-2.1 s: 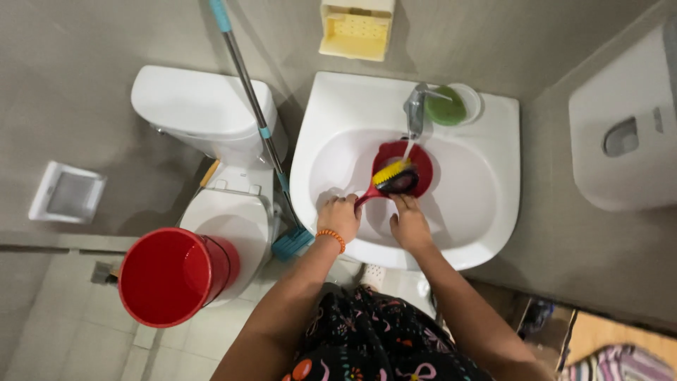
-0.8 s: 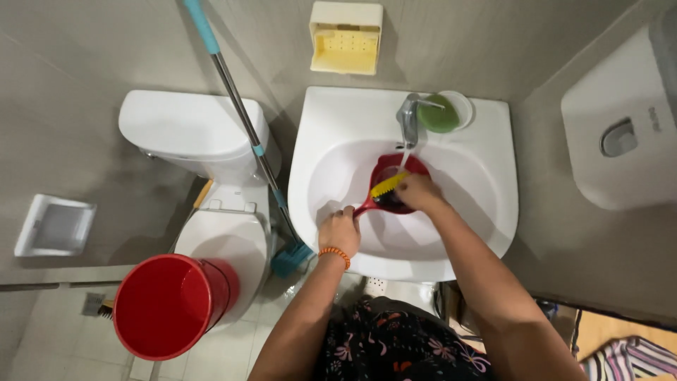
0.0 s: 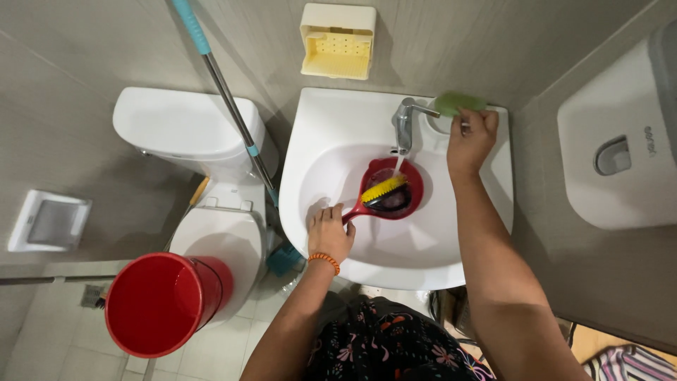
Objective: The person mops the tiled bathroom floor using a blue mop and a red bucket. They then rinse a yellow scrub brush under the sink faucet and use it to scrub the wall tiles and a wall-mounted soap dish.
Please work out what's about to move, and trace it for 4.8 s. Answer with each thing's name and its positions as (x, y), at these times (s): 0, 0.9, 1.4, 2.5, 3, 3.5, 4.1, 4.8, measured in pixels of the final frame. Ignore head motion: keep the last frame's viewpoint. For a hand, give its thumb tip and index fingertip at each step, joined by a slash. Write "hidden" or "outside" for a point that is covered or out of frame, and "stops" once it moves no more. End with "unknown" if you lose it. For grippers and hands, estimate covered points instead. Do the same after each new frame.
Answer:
red plastic water dipper: (391, 188) (379, 179) (379, 185) (372, 186) (373, 186) (372, 183) (380, 194) (377, 210)
yellow and black scrub brush: (386, 193) (372, 188) (368, 191) (358, 192) (358, 193) (356, 190) (365, 202) (376, 210)
round green scrub pad: (459, 104) (395, 141) stops
chrome faucet lever: (423, 109) (423, 109) (423, 109) (423, 109) (423, 109) (423, 109) (423, 109) (395, 134)
left hand: (350, 225)/(339, 206) (340, 225)/(330, 217) (338, 230)/(333, 227) (330, 234)/(326, 228) (329, 234)/(326, 228) (326, 230)/(323, 224) (356, 207)/(353, 187) (376, 184)/(375, 183)
right hand: (456, 118)/(459, 110) (377, 202)/(381, 177) (378, 201)/(376, 172) (364, 208)/(369, 172) (364, 208)/(371, 170) (363, 206)/(369, 169) (375, 207)/(375, 183) (400, 159)/(414, 128)

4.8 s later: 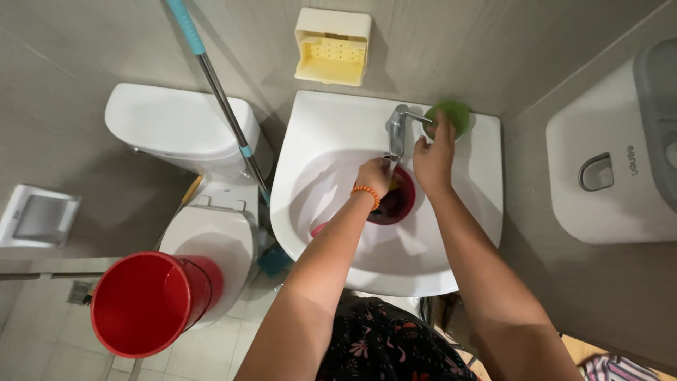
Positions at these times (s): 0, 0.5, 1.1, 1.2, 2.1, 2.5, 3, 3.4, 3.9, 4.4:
red plastic water dipper: (388, 195) (385, 191) (417, 203) (423, 201) (328, 209) (251, 265) (179, 305) (148, 305) (28, 326) outside
yellow and black scrub brush: (389, 193) (383, 194) (406, 208) (412, 204) (323, 220) (247, 283) (175, 327) (141, 314) (15, 338) outside
chrome faucet lever: (417, 116) (397, 121) (414, 106) (414, 106) hidden hidden hidden hidden hidden hidden
left hand: (390, 169)/(389, 169) (360, 196)/(352, 206) (386, 207)/(382, 217) (390, 203)/(386, 214) (296, 237)/(302, 247) (228, 308)/(241, 315) (147, 346)/(169, 357) (115, 344)/(127, 355) outside/(8, 378) outside
right hand: (422, 139)/(439, 109) (403, 154)/(408, 115) (414, 212)/(411, 196) (418, 212)/(416, 193) (336, 227)/(312, 201) (264, 283)/(231, 268) (187, 326)/(165, 304) (149, 320)/(141, 293) (23, 343)/(16, 316) outside

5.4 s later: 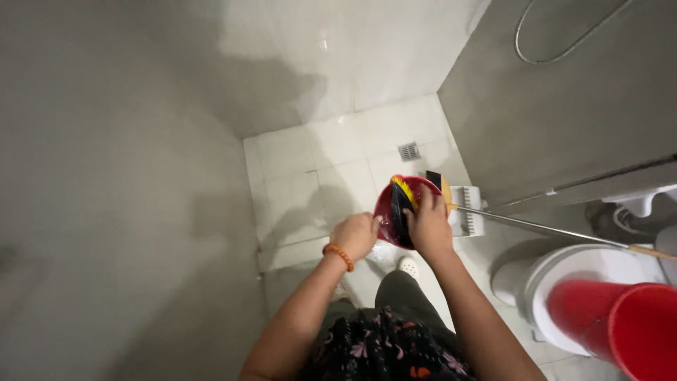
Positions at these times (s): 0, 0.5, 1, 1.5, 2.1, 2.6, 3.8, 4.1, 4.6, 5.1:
red plastic water dipper: (410, 212) (409, 212) (427, 199) (374, 144) (323, 111) (298, 94) (286, 110) (289, 113) (302, 116) (310, 108)
yellow and black scrub brush: (403, 203) (403, 198) (421, 187) (376, 138) (322, 106) outside (313, 11) (316, 58) (333, 40) (320, 106)
left hand: (381, 218)/(372, 229) (377, 212)/(369, 222) (398, 203)/(388, 213) (347, 143)/(338, 153) (294, 109)/(285, 120) (275, 95)/(270, 108) (263, 105)/(255, 120) (266, 106)/(259, 121) (277, 113)/(269, 127) (285, 104)/(276, 118)
right hand: (406, 211)/(428, 186) (399, 218)/(413, 210) (410, 208)/(436, 185) (366, 154)/(392, 129) (315, 117)/(333, 109) outside outside/(325, 11) (323, 47)/(324, 59) (343, 29)/(346, 39) (309, 106)/(328, 109)

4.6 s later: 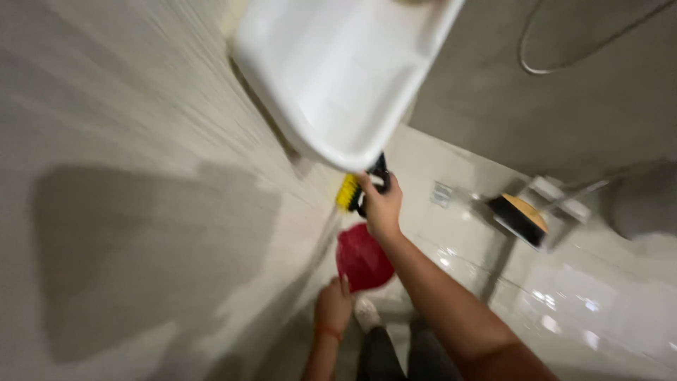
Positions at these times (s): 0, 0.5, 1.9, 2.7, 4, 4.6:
red plastic water dipper: (366, 257) (373, 249) (346, 249) (349, 254) (350, 259) (348, 266)
yellow and black scrub brush: (361, 186) (369, 229) (362, 166) (339, 208) (342, 252) (350, 190)
left hand: (345, 276)/(344, 291) (350, 268)/(349, 282) (325, 271)/(325, 285) (326, 274)/(328, 288) (329, 284)/(325, 289) (324, 286)/(324, 299)
right hand: (367, 173)/(370, 173) (363, 239)/(377, 225) (347, 159)/(359, 140) (339, 201)/(353, 186) (349, 266)/(352, 249) (346, 183)/(360, 187)

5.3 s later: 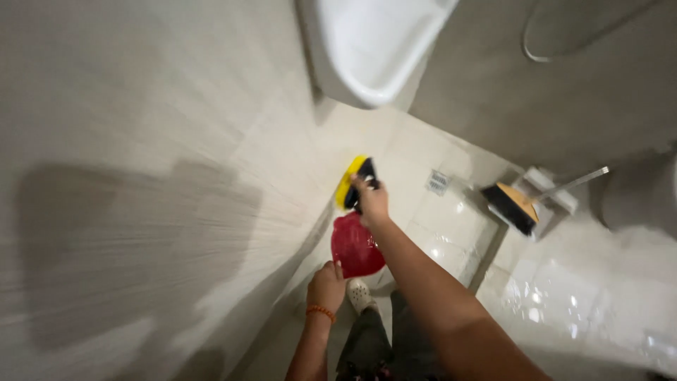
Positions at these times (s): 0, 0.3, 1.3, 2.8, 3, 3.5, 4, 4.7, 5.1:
red plastic water dipper: (360, 244) (363, 248) (393, 235) (371, 251) (372, 250) (388, 235) (384, 231) (398, 207) (406, 198)
yellow and black scrub brush: (357, 183) (364, 241) (393, 233) (327, 205) (336, 214) (388, 87) (367, 210) (391, 209) (399, 120)
left hand: (339, 261)/(337, 276) (339, 265)/(337, 277) (377, 259)/(379, 269) (356, 278)/(360, 289) (356, 277)/(361, 288) (368, 258)/(371, 270) (367, 254)/(366, 266) (377, 230)/(377, 243) (384, 220)/(384, 234)
right hand: (354, 176)/(363, 177) (361, 245)/(363, 235) (394, 218)/(390, 223) (346, 256)/(362, 232) (349, 250)/(355, 235) (393, 139)/(410, 143) (365, 213)/(383, 218) (390, 208)/(394, 202) (396, 122)/(405, 106)

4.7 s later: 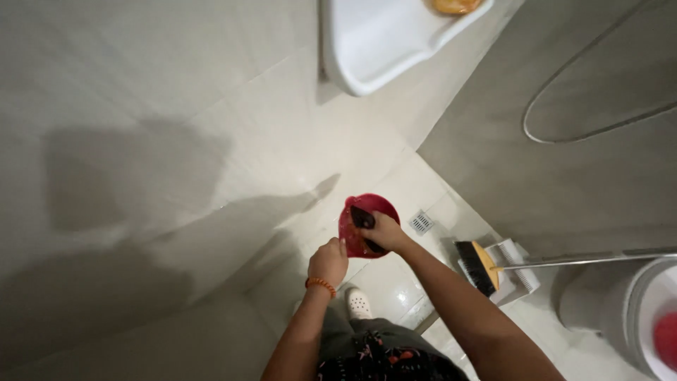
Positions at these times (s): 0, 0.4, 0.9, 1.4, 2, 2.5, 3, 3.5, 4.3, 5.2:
red plastic water dipper: (369, 225) (379, 220) (360, 231) (359, 242) (339, 246) (352, 255) (336, 251) (335, 260) (349, 218) (339, 183)
yellow and black scrub brush: (364, 228) (386, 144) (390, 159) (375, 180) (336, 235) (357, 253) (282, 173) (301, 229) (350, 226) (336, 84)
left hand: (343, 240)/(340, 252) (352, 233)/(349, 247) (334, 239)/(328, 257) (335, 246)/(329, 259) (315, 257)/(309, 270) (329, 269)/(323, 278) (313, 274)/(318, 289) (310, 281)/(311, 295) (326, 234)/(323, 245) (316, 201)/(313, 215)
right hand: (363, 226)/(370, 223) (382, 144)/(396, 134) (394, 147)/(396, 162) (375, 171)/(374, 177) (334, 224)/(342, 224) (352, 258)/(352, 252) (297, 210)/(304, 198) (323, 244)/(326, 241) (362, 238)/(359, 226) (333, 91)/(352, 103)

